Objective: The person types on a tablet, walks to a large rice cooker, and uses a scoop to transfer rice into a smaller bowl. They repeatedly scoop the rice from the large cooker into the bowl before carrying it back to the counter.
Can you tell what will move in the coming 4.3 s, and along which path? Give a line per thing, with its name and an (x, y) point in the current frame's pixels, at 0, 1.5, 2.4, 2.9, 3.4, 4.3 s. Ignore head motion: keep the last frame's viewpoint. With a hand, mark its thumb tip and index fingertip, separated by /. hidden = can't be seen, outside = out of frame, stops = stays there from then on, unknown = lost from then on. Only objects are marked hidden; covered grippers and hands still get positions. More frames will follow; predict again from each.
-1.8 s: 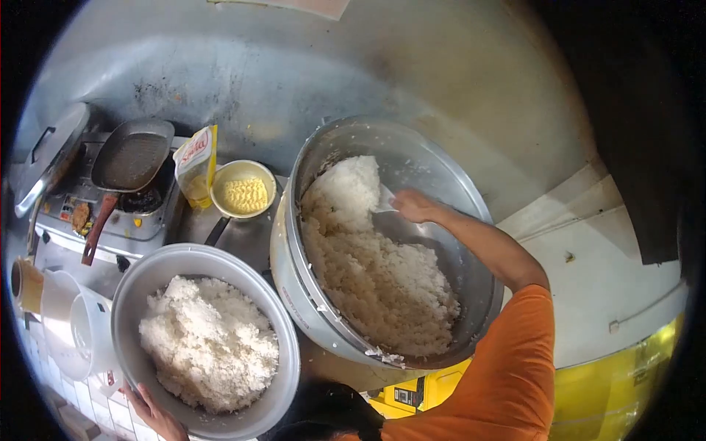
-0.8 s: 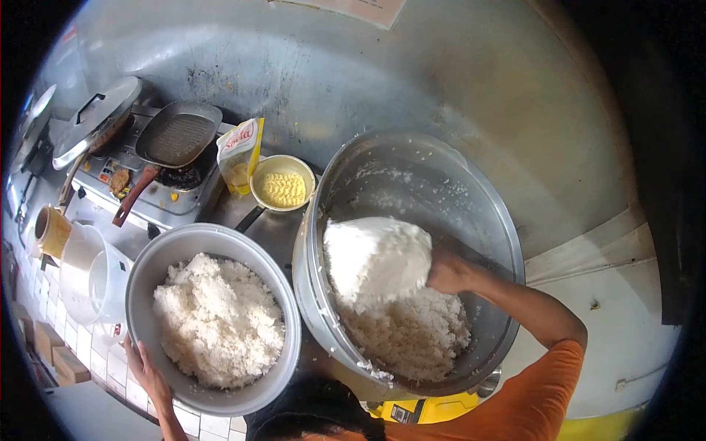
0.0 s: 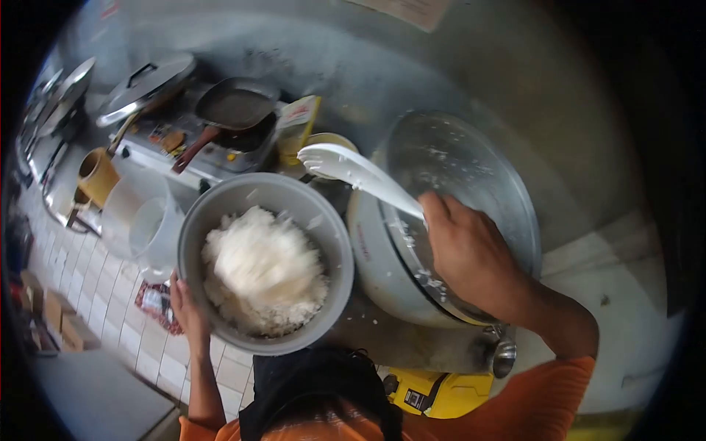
white plastic rice paddle: (370, 179) (438, 246) (523, 251) (460, 208) (506, 246) (458, 240)
right hand: (443, 223)/(442, 213) (469, 268)/(459, 255) (537, 253)/(528, 254) (472, 222)/(474, 230) (536, 248)/(524, 252) (458, 234)/(463, 245)

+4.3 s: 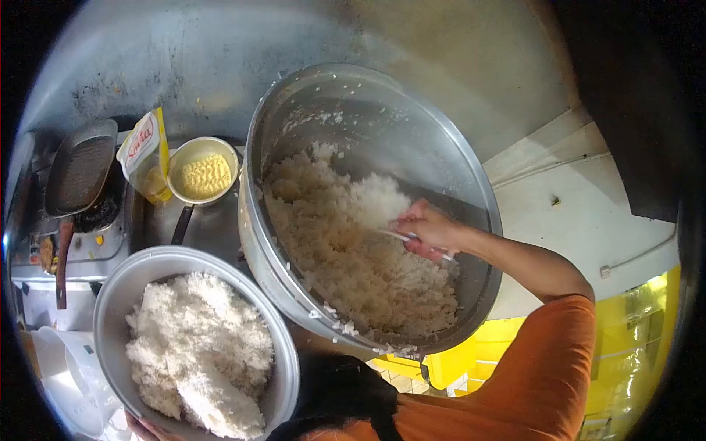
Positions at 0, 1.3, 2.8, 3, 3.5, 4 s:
white plastic rice paddle: (397, 235) (352, 203) (337, 183) (355, 192) (428, 246) (406, 164)
right hand: (394, 226)/(406, 240) (347, 213)/(362, 224) (339, 179)/(350, 186) (361, 195)/(381, 204) (446, 252)/(452, 261) (474, 193)/(459, 184)

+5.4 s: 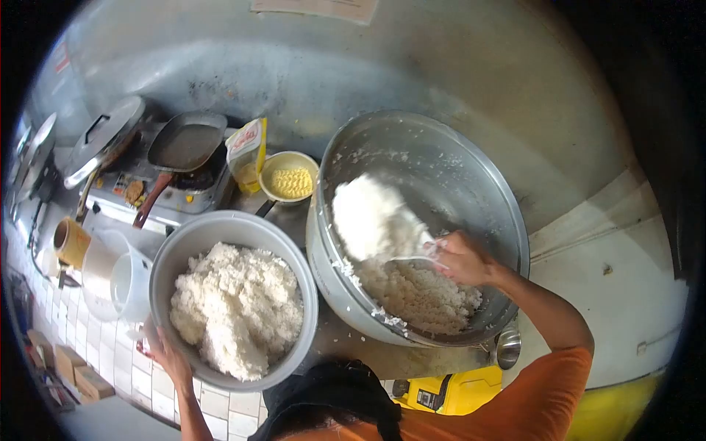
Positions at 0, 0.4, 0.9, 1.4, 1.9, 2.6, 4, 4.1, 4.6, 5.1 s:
white plastic rice paddle: (410, 251) (293, 274) (438, 196) (366, 255) (426, 181) (405, 179) (270, 273) (241, 291) (238, 293) (218, 247)
left hand: (158, 327)/(156, 313) (157, 327)/(154, 314) (157, 328)/(155, 315) (159, 329)/(159, 314) (157, 328)/(154, 314) (159, 328)/(156, 315) (152, 336)/(156, 319) (151, 353)/(159, 338) (199, 403)/(201, 399) (182, 335)/(156, 322)
right hand: (429, 255)/(434, 267) (380, 286)/(356, 251) (498, 263)/(481, 227) (404, 259)/(391, 253) (459, 214)/(458, 210) (436, 193)/(437, 194) (306, 294)/(313, 291) (277, 318)/(277, 310) (241, 276)/(245, 279) (205, 244)/(220, 242)

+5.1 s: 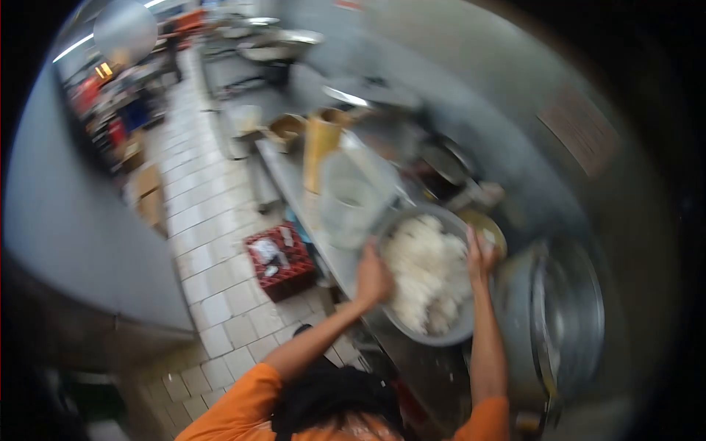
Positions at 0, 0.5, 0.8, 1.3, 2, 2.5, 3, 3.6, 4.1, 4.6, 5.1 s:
white plastic rice paddle: (472, 239) (466, 223) (456, 233) (447, 234) (470, 228) (464, 224) (451, 237) (472, 262) (441, 275) (481, 269) (422, 267)
right hand: (470, 231)/(472, 238) (474, 204)/(476, 208) (476, 209)/(481, 212) (470, 214)/(473, 217) (482, 215)/(487, 217) (474, 208)/(475, 216) (455, 220)/(457, 229) (439, 267)/(444, 277) (436, 267)/(442, 275) (447, 263)/(449, 272) (418, 258)/(421, 268)

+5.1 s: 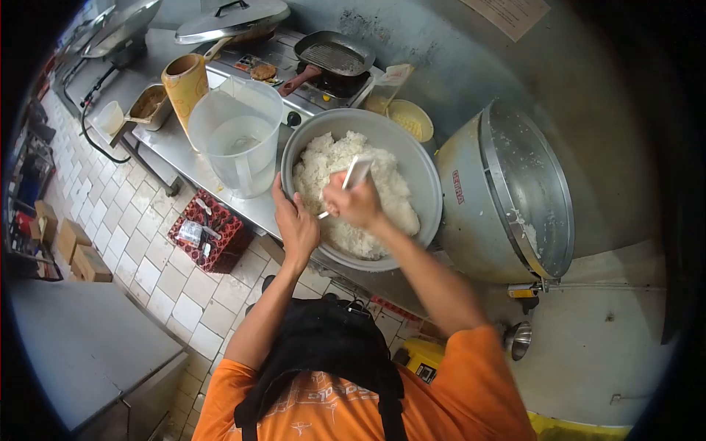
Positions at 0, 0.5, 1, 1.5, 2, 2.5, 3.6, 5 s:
white plastic rice paddle: (344, 190) (402, 128) (383, 134) (304, 165) (359, 136) (343, 154) (409, 209) (361, 242)
right hand: (335, 182)/(343, 192) (395, 106)/(397, 119) (379, 104)/(386, 117) (291, 155)/(300, 163) (349, 124)/(356, 139) (338, 149)/(345, 160) (398, 191)/(406, 205) (401, 251)/(406, 252)

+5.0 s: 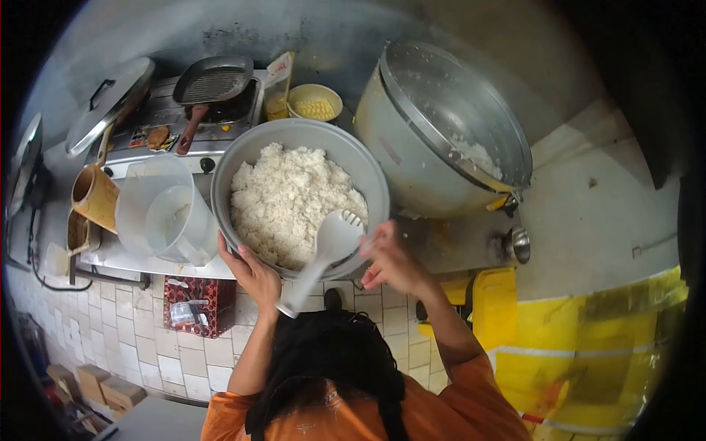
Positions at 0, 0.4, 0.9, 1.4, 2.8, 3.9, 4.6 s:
white plastic rice paddle: (324, 256) (325, 244) (373, 257) (515, 145) (490, 162) (476, 144) (468, 150)
right hand: (364, 246)/(370, 241) (302, 260)/(319, 242) (389, 297)/(392, 278) (548, 160)/(539, 149) (503, 167)/(501, 168) (479, 140)/(492, 142) (476, 156)/(480, 164)

